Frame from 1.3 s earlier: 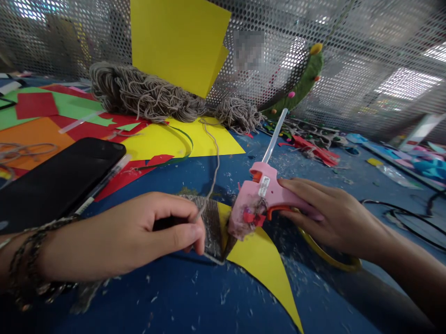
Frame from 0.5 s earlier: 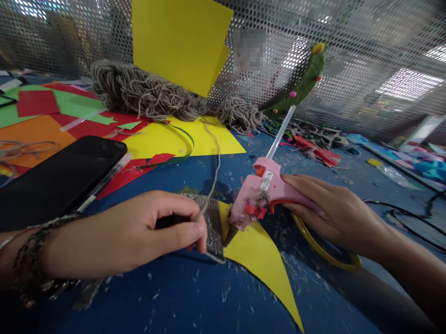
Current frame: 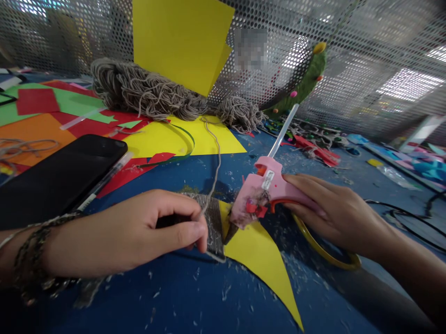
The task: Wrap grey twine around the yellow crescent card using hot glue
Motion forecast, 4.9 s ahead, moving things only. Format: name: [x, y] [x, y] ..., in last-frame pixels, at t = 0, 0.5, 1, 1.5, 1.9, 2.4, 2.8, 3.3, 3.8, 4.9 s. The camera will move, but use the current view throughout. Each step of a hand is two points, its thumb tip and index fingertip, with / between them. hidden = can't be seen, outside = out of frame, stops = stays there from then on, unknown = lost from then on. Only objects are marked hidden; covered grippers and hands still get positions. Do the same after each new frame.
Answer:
pink hot glue gun: [264, 190] [266, 189] [268, 186] [270, 180] [270, 176] [270, 173] [271, 171] [273, 169] [276, 167] [278, 167]
right hand: [288, 202]/[273, 181] [290, 202]/[278, 180] [294, 199]/[278, 179] [292, 196]/[277, 184] [291, 192]/[279, 181] [284, 192]/[275, 172] [283, 194]/[279, 169] [284, 195]/[280, 169] [289, 190]/[280, 169] [294, 188]/[283, 168]

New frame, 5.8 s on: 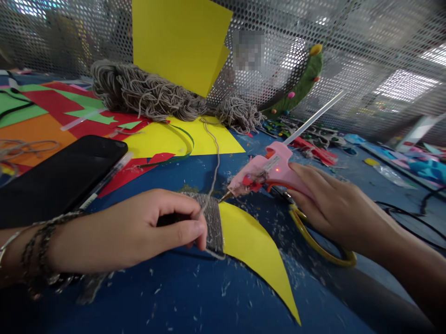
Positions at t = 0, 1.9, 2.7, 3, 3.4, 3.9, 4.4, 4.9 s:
pink hot glue gun: [271, 169] [333, 190] [350, 181] [350, 174] [354, 178] [317, 172] [332, 160] [280, 183]
right hand: [288, 190]/[277, 173] [339, 210]/[330, 182] [335, 200]/[342, 177] [332, 192]/[343, 171] [342, 191]/[349, 173] [334, 182]/[334, 169] [318, 195]/[337, 158] [289, 210]/[291, 177]

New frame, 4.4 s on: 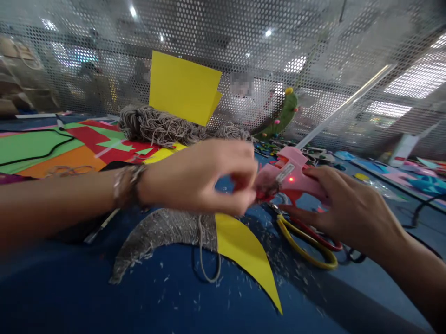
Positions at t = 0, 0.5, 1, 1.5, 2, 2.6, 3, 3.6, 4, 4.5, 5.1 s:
pink hot glue gun: [286, 176] [260, 194] [258, 200] [259, 197] [260, 190] [261, 184] [275, 167] [284, 177] [290, 183] stops
yellow crescent card partly wrapped in twine: [216, 233] [215, 230] [214, 228] [215, 228] [214, 227] [214, 228] [215, 230] [214, 227] [213, 229] [215, 229] [216, 243]
grey twine strand: [201, 232] [201, 232] [201, 232] [201, 232] [201, 232] [201, 232] [201, 232] [201, 232] [205, 194] [209, 199] [213, 213]
left hand: [252, 192]/[243, 197] [208, 255]/[195, 261] [204, 257]/[204, 262] [203, 264]/[198, 266] [204, 256]/[198, 266] [202, 256]/[199, 265] [201, 261]/[197, 266] [196, 239]/[195, 248] [209, 217]/[201, 228] [200, 222]/[203, 215] [197, 251]/[199, 226]
right hand: [283, 202]/[298, 175] [267, 215]/[270, 190] [267, 220]/[265, 197] [266, 215]/[264, 193] [264, 210]/[265, 189] [263, 205]/[268, 183] [272, 186]/[287, 169] unknown

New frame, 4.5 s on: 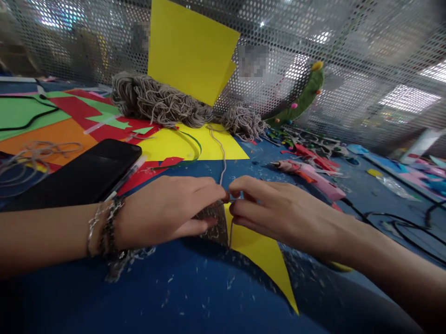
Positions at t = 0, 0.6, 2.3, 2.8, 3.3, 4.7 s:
yellow crescent card partly wrapped in twine: [226, 225] [227, 242] [229, 242] [228, 243] hidden [229, 243]
grey twine strand: [224, 192] [231, 211] [228, 204] [227, 203] [226, 201] [224, 198]
left hand: [209, 216]/[212, 209] [205, 248]/[208, 220] [207, 270]/[218, 274] [208, 273]/[220, 269] unknown
right hand: [237, 208]/[234, 214] [241, 242]/[250, 246] [230, 210]/[234, 214] [229, 208]/[236, 215] [228, 207]/[238, 213] [225, 206]/[238, 212]

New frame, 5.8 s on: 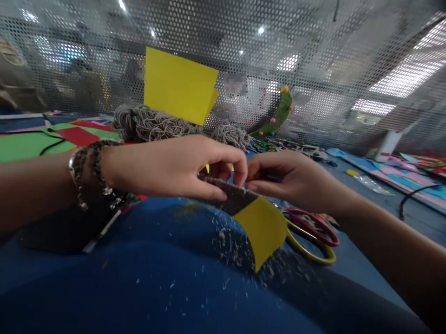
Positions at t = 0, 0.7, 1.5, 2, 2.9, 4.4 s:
pink hot glue gun: [292, 182] [292, 182] [292, 182] [280, 188] [253, 202] [249, 202]
yellow crescent card partly wrapped in twine: [244, 206] [220, 242] stops
grey twine strand: [219, 203] [224, 200] [218, 203] [216, 202] [213, 210] [217, 213]
left hand: [227, 195]/[235, 192] [201, 259]/[201, 262] [222, 223]/[213, 242] [217, 220]/[214, 240] [216, 221]/[204, 245] [214, 224]/[198, 250]
right hand: [241, 188]/[248, 190] [227, 234]/[231, 232] [219, 200]/[212, 187] unknown

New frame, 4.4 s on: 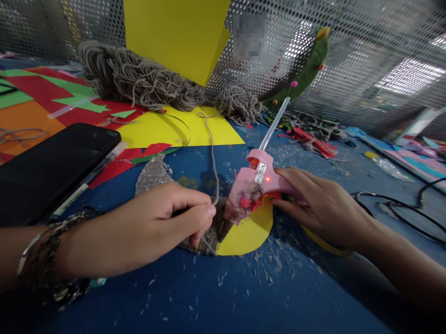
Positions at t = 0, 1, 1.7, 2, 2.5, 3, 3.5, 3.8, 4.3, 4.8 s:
pink hot glue gun: [258, 181] [262, 171] [268, 164] [268, 164] [293, 143] [305, 155] stops
grey twine strand: [217, 193] [217, 192] [217, 192] [217, 191] [215, 189] [212, 182] [212, 182] [212, 182] [198, 185] [207, 188]
left hand: [212, 208]/[188, 240] [213, 209]/[190, 243] [212, 210]/[191, 243] [212, 210]/[190, 245] [213, 209]/[191, 242] [216, 202]/[213, 232] [215, 194]/[194, 221] [214, 192]/[194, 220] [211, 288]/[209, 266] [202, 314]/[201, 275]
right hand: [270, 198]/[264, 181] [272, 187]/[268, 170] [277, 181]/[277, 165] [278, 180]/[278, 163] [296, 162]/[296, 152] [315, 160]/[306, 158] [215, 218]/[221, 222] [224, 213]/[221, 217] [226, 213]/[230, 220] [226, 218]/[230, 225]

